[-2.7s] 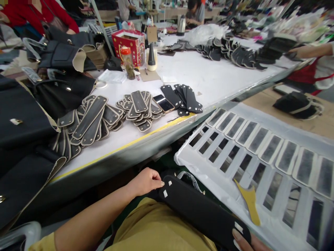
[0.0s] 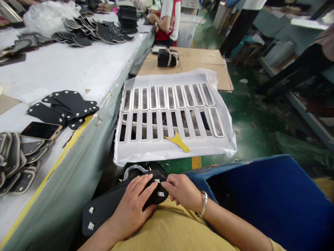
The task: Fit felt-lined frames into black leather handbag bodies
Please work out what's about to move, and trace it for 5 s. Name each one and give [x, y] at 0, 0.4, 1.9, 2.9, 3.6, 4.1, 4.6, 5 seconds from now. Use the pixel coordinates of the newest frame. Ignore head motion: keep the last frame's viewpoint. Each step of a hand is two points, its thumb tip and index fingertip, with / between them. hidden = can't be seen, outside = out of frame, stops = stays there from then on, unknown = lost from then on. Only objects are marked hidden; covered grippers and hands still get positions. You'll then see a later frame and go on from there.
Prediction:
black leather handbag body: [141, 170] [146, 171] [141, 170] [145, 174] [143, 173] [141, 171] [130, 176] [134, 177]
left hand: [151, 201]/[158, 184] [153, 202]/[160, 189] [152, 202]/[158, 187] [158, 200]/[161, 186] [159, 200]/[161, 186] [158, 199]/[160, 184] [155, 202]/[157, 185] [155, 203]/[157, 187]
right hand: [163, 184]/[169, 192] [172, 177]/[177, 186] [163, 187]/[168, 193] [165, 187]/[172, 192] [167, 190]/[160, 182] [166, 190]/[159, 178] [160, 183]/[157, 177] [160, 184]/[158, 177]

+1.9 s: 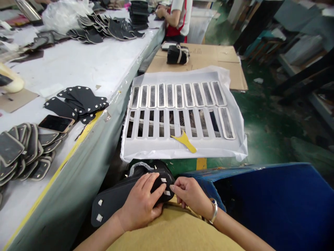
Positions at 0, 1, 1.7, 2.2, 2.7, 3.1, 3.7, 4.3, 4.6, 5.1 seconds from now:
black leather handbag body: [149, 168] [152, 172] [150, 171] [148, 168] [138, 173] [141, 174] [136, 180] [130, 179] [130, 177] [128, 178]
long black base panel with metal studs: [131, 196] [134, 200] [132, 201] [132, 197] [130, 200] [131, 201] [135, 202] [137, 198] stops
left hand: [159, 200]/[165, 186] [165, 199]/[167, 185] [165, 199]/[168, 185] [165, 198]/[166, 183] [161, 201]/[164, 184] [161, 202]/[164, 186] [136, 216]/[137, 199] [134, 217]/[134, 198] [134, 215]/[135, 194] [134, 216]/[136, 183]
right hand: [170, 187]/[174, 192] [173, 187]/[179, 192] [174, 189]/[167, 181] [173, 190]/[166, 177] [167, 182]/[164, 176] [167, 183]/[165, 176] [165, 197]/[158, 185] [151, 214]/[145, 181] [146, 211]/[142, 180] [148, 210]/[142, 181]

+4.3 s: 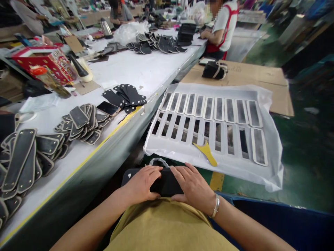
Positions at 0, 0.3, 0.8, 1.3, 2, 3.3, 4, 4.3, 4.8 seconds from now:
black leather handbag body: [159, 165] [158, 163] [156, 163] [155, 167] [154, 165] [156, 162] [147, 161] [144, 161] [141, 160]
long black base panel with metal studs: [162, 182] [161, 181] [160, 182] [159, 184] [157, 181] [157, 180] [151, 177] [150, 177] [149, 176]
left hand: [157, 197]/[160, 181] [157, 195]/[161, 178] [157, 196]/[164, 169] [156, 196]/[164, 168] [154, 196]/[156, 160] [153, 193]/[157, 159] [123, 178]/[119, 182] stops
right hand: [172, 200]/[171, 170] [168, 196]/[168, 169] [168, 196]/[168, 170] [167, 197]/[166, 173] [163, 198]/[162, 172] [164, 175]/[167, 172] [152, 193]/[151, 166] [149, 191]/[150, 166] [147, 188]/[149, 165]

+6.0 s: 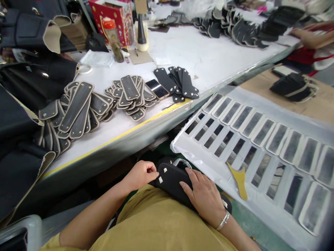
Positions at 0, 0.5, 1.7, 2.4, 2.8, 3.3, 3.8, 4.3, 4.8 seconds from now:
black leather handbag body: [180, 165] [181, 163] [176, 164] [177, 164] [182, 172] [182, 210] [181, 207] [189, 211] [188, 208]
long black base panel with metal studs: [188, 188] [188, 185] [184, 187] [186, 187] [187, 192] [187, 193] [185, 188] [194, 194] [192, 196]
left hand: [159, 173]/[155, 177] [159, 173]/[155, 176] [162, 172]/[154, 169] [162, 167]/[164, 165] [163, 170]/[163, 162] [173, 207]/[181, 190] [178, 190]/[181, 163] [177, 189]/[180, 169] [185, 183]/[186, 177]
right hand: [183, 181]/[187, 168] [185, 182]/[174, 172] [179, 196]/[180, 172] [166, 189]/[167, 168] [192, 213]/[187, 194] [197, 222]/[197, 197] [187, 197]/[193, 177] [211, 208]/[214, 188] [205, 193]/[200, 185]

